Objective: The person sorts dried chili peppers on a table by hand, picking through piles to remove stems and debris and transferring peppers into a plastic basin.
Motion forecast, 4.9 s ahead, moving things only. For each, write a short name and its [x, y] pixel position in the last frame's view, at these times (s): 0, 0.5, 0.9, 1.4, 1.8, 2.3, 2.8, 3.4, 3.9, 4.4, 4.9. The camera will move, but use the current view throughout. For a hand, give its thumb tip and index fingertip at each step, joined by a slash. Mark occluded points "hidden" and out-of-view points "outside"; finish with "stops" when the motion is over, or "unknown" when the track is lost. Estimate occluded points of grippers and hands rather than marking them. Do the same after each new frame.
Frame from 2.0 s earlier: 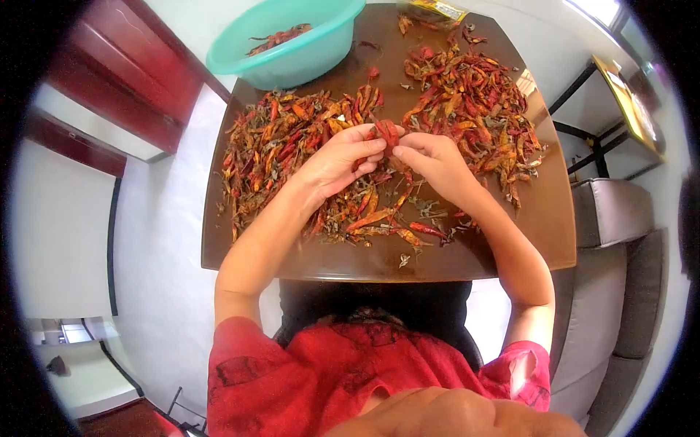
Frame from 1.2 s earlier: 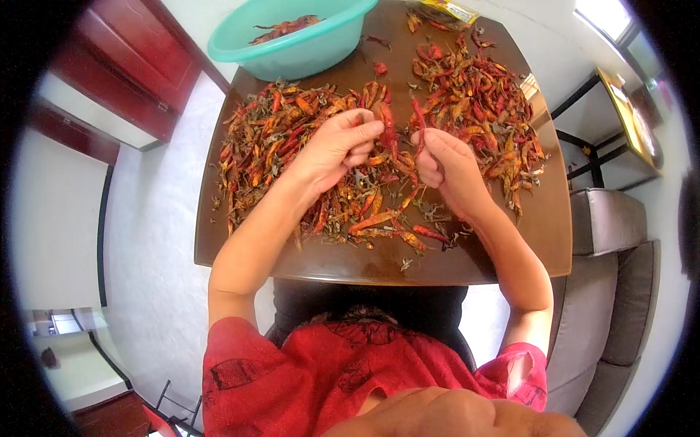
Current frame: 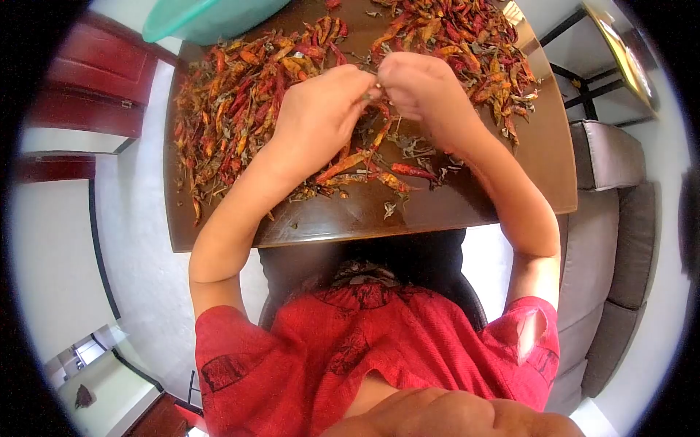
first handful of dried chilies: [366, 96] [301, 66] [336, 86] [330, 65] [310, 73] [333, 69] [316, 83] [321, 82] [334, 89] [319, 67] [338, 90]
slender red dried chili: [412, 170] [398, 162] [360, 86] hidden hidden hidden hidden hidden hidden hidden hidden
dark red dried chili: hidden hidden hidden hidden hidden hidden hidden [441, 37] [369, 92] [343, 66] hidden
left hand: [375, 96]/[372, 86] [285, 34]/[313, 37] [364, 105]/[354, 93] [325, 49]/[342, 60] [305, 40]/[327, 43] [357, 63]/[367, 66] [307, 44]/[328, 52] [329, 55]/[346, 56] [359, 79]/[367, 79] [337, 60]/[339, 54] [333, 58]/[345, 75]
right hand: [385, 74]/[385, 85] [401, 162]/[418, 151] [373, 83]/[382, 105] [373, 112]/[369, 111] [455, 51]/[461, 46] [371, 93]/[379, 116] [453, 28]/[461, 33] [450, 11]/[440, 19] [362, 65]/[367, 69] [361, 84]/[360, 112] [366, 127]/[351, 121]

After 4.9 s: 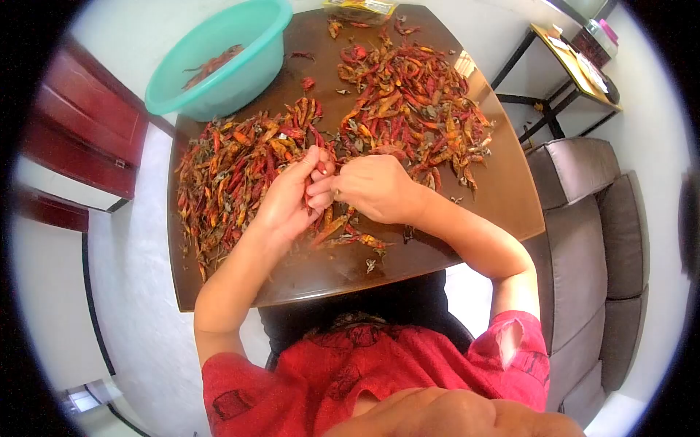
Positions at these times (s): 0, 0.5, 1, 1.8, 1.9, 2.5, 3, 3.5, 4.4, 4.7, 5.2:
first handful of dried chilies: [318, 172] [293, 167] [303, 168] [300, 174] [267, 146] hidden hidden hidden hidden hidden hidden
second handful of dried chilies: hidden hidden hidden hidden hidden hidden hidden hidden [335, 151] [333, 174] [330, 140]
left hand: [313, 145]/[323, 158] [293, 135]/[301, 146] [304, 142]/[317, 142] [297, 132]/[316, 141] [250, 105]/[266, 114] [247, 28]/[238, 10] [361, 125]/[375, 123] [360, 119]/[357, 108] [324, 139]/[323, 136] [329, 152]/[339, 150] [319, 140]/[319, 109]
right hand: [342, 201]/[330, 197] [386, 124]/[397, 127] [399, 100]/[396, 110] [349, 158]/[346, 173] [387, 107]/[381, 119] [413, 102]/[418, 106] [403, 126]/[414, 126] [417, 108]/[421, 111] [348, 165]/[352, 160] [347, 196]/[355, 193] [353, 151]/[355, 160]

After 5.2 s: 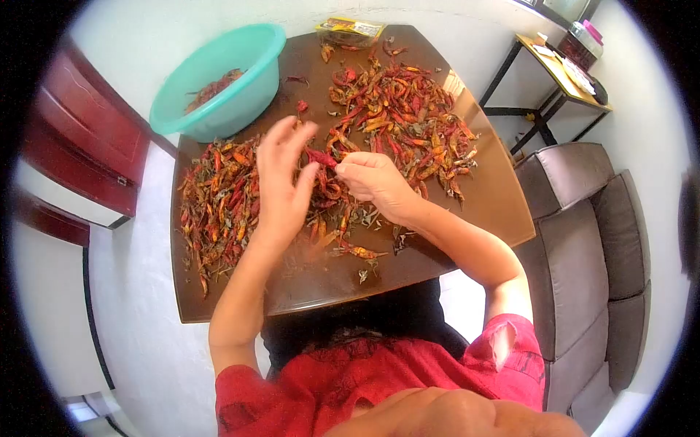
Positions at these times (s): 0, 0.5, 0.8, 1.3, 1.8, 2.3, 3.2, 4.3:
second handful of dried chilies: [320, 158] [314, 165] [311, 169] [305, 175] [305, 171] [316, 174] [316, 172] [295, 176]
left hand: [310, 159]/[309, 130] [322, 176]/[323, 170] [288, 147]/[297, 145] [299, 152]/[310, 153] [325, 167]/[323, 168] [308, 160]/[318, 165] [332, 168]/[339, 166] [285, 149]/[300, 160]
right hand: [341, 168]/[343, 176] [335, 186]/[338, 189] [330, 194]/[341, 185] [377, 129]/[379, 134] [329, 183]/[333, 200] [331, 215]/[336, 211] [363, 150]/[368, 163] [364, 160]/[385, 160]

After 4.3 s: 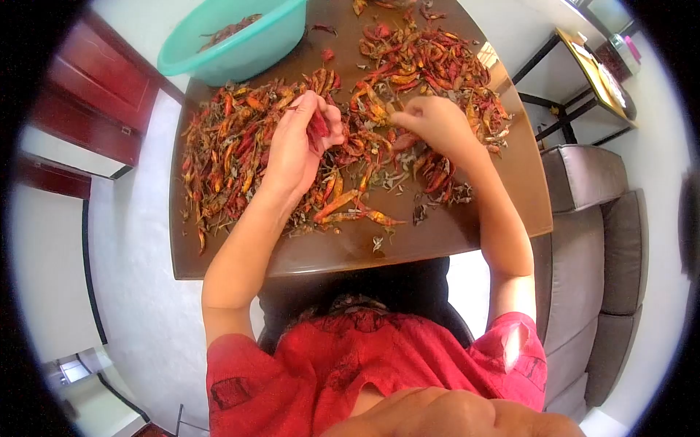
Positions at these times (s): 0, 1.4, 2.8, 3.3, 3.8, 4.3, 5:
second handful of dried chilies: [317, 125] [352, 140] [331, 121] [333, 121] [322, 123] [329, 120] [317, 120]
small yellow-orange dried chili: hidden [405, 116] [400, 102] [394, 96] [377, 116] [364, 125] [355, 112]
left hand: [309, 93]/[326, 107] [372, 142]/[367, 140] [353, 122]/[352, 129] [360, 120]/[357, 126] [346, 112]/[339, 113] [357, 117]/[357, 114] [344, 110]/[353, 105]
right hand: [394, 118]/[416, 122] [368, 121]/[369, 127] [372, 101]/[364, 99] [400, 87]/[393, 98] [391, 129]/[360, 105] [360, 136]/[339, 124] [366, 125]/[361, 134]

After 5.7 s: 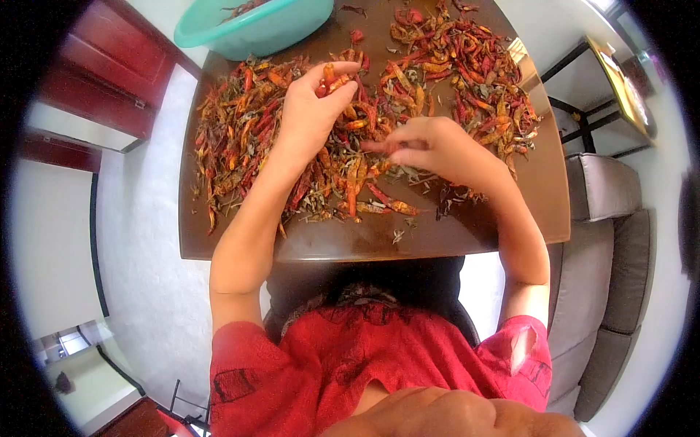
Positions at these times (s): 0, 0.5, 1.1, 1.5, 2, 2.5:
second handful of dried chilies: [329, 81] [349, 96] [346, 90] [346, 98] [328, 104] [321, 105]
broad pale red dried chili: [383, 146] [389, 108] [390, 93] [387, 101] hidden hidden
left hand: [356, 81]/[358, 67] [381, 101]/[390, 100] [378, 95]/[385, 87] [375, 94]/[378, 101] [315, 69]/[324, 74] [321, 68]/[315, 86]
right hand: [399, 156]/[396, 149] [402, 116]/[394, 139] [402, 115]/[410, 110] [401, 125]/[409, 126] [367, 164]/[379, 179] [484, 87]/[479, 84]

